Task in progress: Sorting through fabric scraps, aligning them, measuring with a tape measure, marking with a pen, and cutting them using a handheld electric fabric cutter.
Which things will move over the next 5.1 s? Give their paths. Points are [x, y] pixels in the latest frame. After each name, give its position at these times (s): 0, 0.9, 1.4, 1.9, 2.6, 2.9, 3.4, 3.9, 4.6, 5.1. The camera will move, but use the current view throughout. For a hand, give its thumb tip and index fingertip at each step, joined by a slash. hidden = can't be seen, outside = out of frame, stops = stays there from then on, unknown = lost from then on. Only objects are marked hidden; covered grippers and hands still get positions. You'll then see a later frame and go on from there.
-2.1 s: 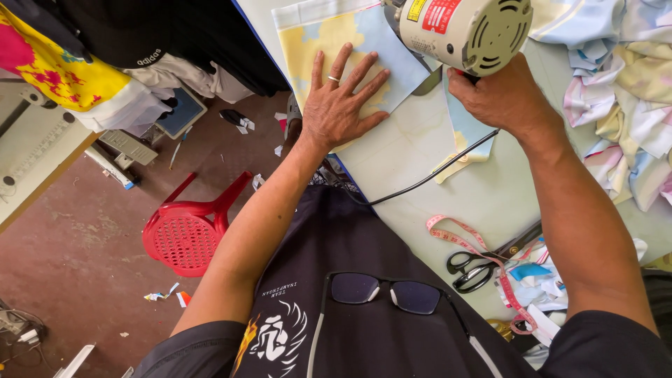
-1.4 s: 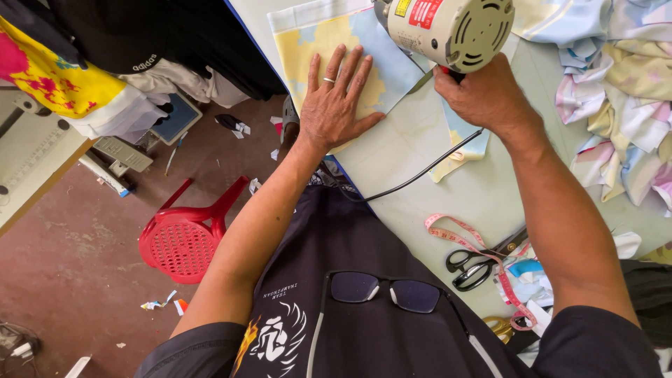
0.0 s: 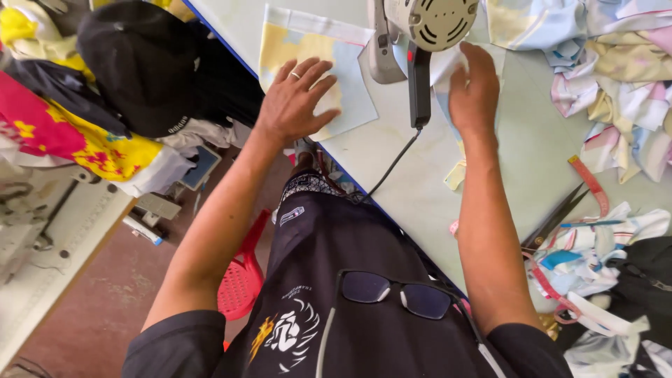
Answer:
electric fabric cutter: [425, 26] [425, 26] [441, 76] [558, 185] [523, 155] [542, 176] [578, 201] stops
small yellow and blue fabric stack: [315, 71] [302, 43] [342, 45] [386, 65] [380, 67] [380, 67] [380, 67] [377, 76] [371, 67] [372, 66]
blue and yellow fabric offcut: [454, 105] [514, 267] [530, 272] [530, 272] [653, 341] [649, 341] hidden hidden hidden hidden
large black scissors: [551, 223] [551, 223] [551, 223] [551, 223] [551, 223] [546, 258] [544, 304] [541, 375] [385, 185] [388, 171]
pink tape measure: [546, 278] [546, 278] [546, 278] [546, 278] [546, 278] [546, 278] [502, 268] [484, 264] stops
left hand: [339, 112]/[335, 78] [313, 56]/[302, 11] [353, 72]/[372, 32] [390, 91]/[414, 56] [504, 228]/[490, 175] [501, 222]/[506, 196] [476, 127]/[491, 118] [418, 38]/[425, 39] [402, 79]/[416, 57] [401, 77]/[415, 57]
right hand: [448, 72]/[453, 50] [537, 258]/[566, 259] [413, 120]/[431, 116] [532, 230]/[517, 230] [589, 320]/[602, 315] [495, 277]/[499, 283] unknown

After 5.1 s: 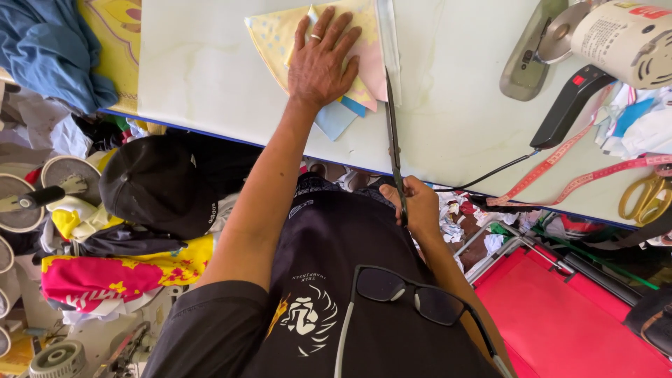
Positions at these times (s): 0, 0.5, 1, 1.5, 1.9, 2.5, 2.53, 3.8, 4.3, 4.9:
small yellow and blue fabric stack: [326, 61] [330, 56] [330, 53] [326, 45] [326, 46] [329, 65] [329, 67] [427, 115] [584, 41] outside
large black scissors: [395, 152] [394, 129] [391, 99] [388, 72] [387, 62] [619, 168] [625, 173] [595, 160] stops
pastel yellow, blue and pink shirt: outside outside outside outside outside outside outside outside outside [281, 1]
left hand: [356, 54]/[357, 27] [356, 54]/[354, 23] [357, 53]/[353, 18] [355, 54]/[357, 16] [353, 54]/[356, 17] [314, 38]/[314, 43] [317, 32]/[315, 41] [419, 110]/[418, 81] [293, 99]/[272, 53] [161, 92]/[152, 96]
right hand: [382, 184]/[401, 200] [377, 163]/[406, 180] [373, 136]/[405, 153] [370, 112]/[393, 130] [369, 102]/[392, 118] [557, 175]/[576, 189] [570, 178]/[589, 195] [461, 126]/[454, 114] [564, 51]/[604, 10] outside

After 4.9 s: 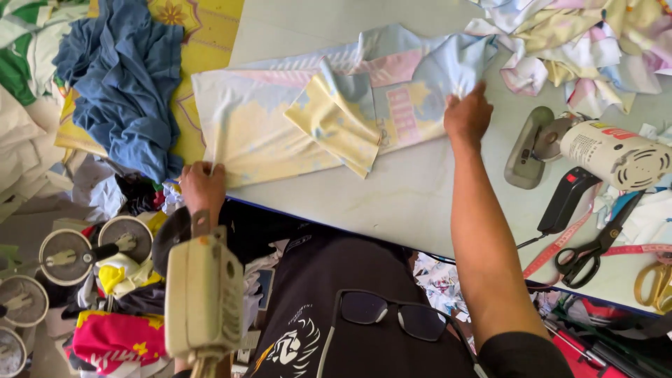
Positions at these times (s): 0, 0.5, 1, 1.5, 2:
pastel yellow, blue and pink shirt: [326, 105] [337, 111] [358, 126] [324, 129] [401, 66]
left hand: [221, 167]/[212, 170] [251, 131]/[245, 122] [321, 137]/[306, 130] [327, 137]/[313, 132] [373, 93]/[370, 75]
right hand: [452, 99]/[478, 87] [399, 159]/[398, 134] [402, 150]/[403, 142] [402, 180]/[408, 168] [442, 188]/[456, 177]

